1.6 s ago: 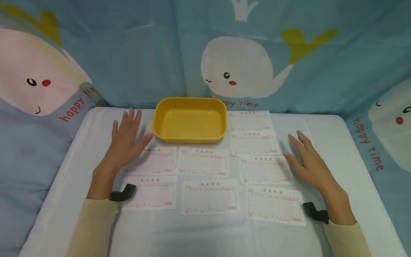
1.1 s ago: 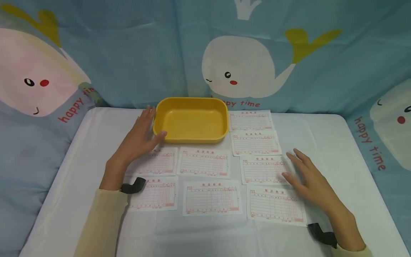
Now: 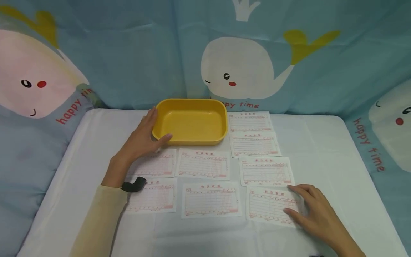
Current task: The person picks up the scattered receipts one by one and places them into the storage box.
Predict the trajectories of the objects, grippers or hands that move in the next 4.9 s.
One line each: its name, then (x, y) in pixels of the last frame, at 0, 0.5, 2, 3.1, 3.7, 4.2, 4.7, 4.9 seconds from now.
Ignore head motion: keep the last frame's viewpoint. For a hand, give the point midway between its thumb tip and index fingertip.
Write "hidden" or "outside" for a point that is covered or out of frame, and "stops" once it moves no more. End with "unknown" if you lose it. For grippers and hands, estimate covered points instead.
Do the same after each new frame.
white receipt with red print: (275, 206) (275, 206) (271, 194) (244, 142) (223, 119) (206, 121) (201, 121) (201, 121)
right hand: (285, 201) (287, 205) (291, 191) (262, 143) (238, 116) (217, 113) (206, 108) (206, 105)

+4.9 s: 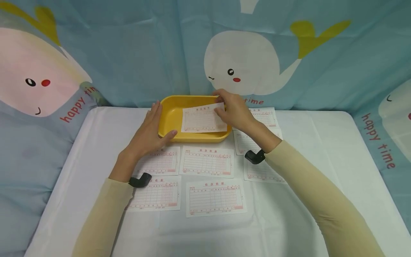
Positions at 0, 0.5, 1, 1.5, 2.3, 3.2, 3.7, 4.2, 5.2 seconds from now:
white receipt with red print: (204, 119) (195, 127) stops
white receipt with red print: (265, 170) (265, 170) (265, 170) (265, 170) (271, 170) (272, 169) (273, 171) (271, 166) (231, 118)
right hand: (210, 102) (221, 110) (240, 133) (259, 157) (279, 168) (282, 169) (285, 173) (286, 163) (247, 120)

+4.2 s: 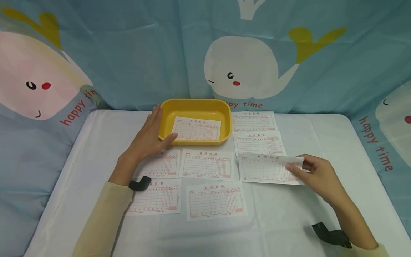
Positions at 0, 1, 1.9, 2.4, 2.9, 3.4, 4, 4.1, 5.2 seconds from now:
white receipt with red print: (271, 169) (232, 121) (198, 116) (198, 115) (190, 129) stops
right hand: (285, 166) (247, 123) (209, 113) (206, 103) (208, 112) (217, 145) (222, 176) (222, 181) (228, 191)

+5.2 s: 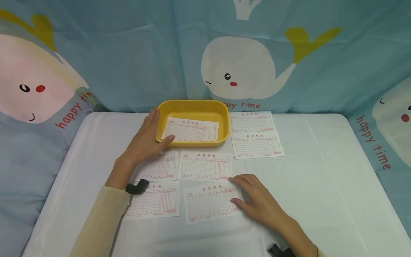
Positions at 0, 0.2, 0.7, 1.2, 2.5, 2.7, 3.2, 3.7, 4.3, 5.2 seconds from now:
white receipt with red print: (214, 202) (214, 202) (213, 207) (212, 206) (222, 178) (222, 168) (221, 147) (218, 137) (204, 130) (197, 124)
right hand: (227, 192) (227, 193) (226, 198) (228, 204) (241, 178) (241, 169) (241, 149) (236, 137) (223, 125) (207, 116)

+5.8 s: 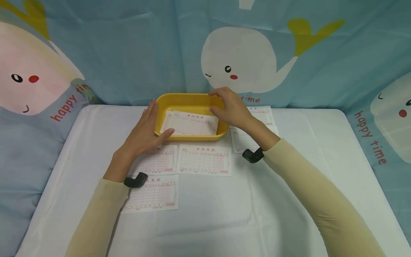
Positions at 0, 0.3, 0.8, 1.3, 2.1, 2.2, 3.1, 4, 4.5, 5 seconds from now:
white receipt with red print: (244, 142) (244, 142) (244, 142) (244, 142) (244, 142) (244, 142) (256, 137) (260, 136) (262, 138) (267, 132)
right hand: (206, 102) (211, 104) (229, 117) (245, 128) (263, 134) (264, 134) (265, 135) (269, 138) (274, 139) (278, 137)

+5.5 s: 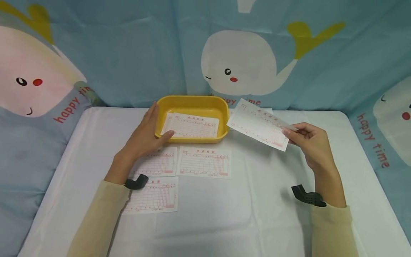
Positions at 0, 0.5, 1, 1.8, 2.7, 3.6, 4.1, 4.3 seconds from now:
white receipt with red print: (260, 125) (232, 115) (212, 116) (196, 117) (194, 122) (191, 127) stops
right hand: (282, 131) (253, 118) (229, 111) (211, 108) (205, 105) (221, 126) (218, 150) (218, 158)

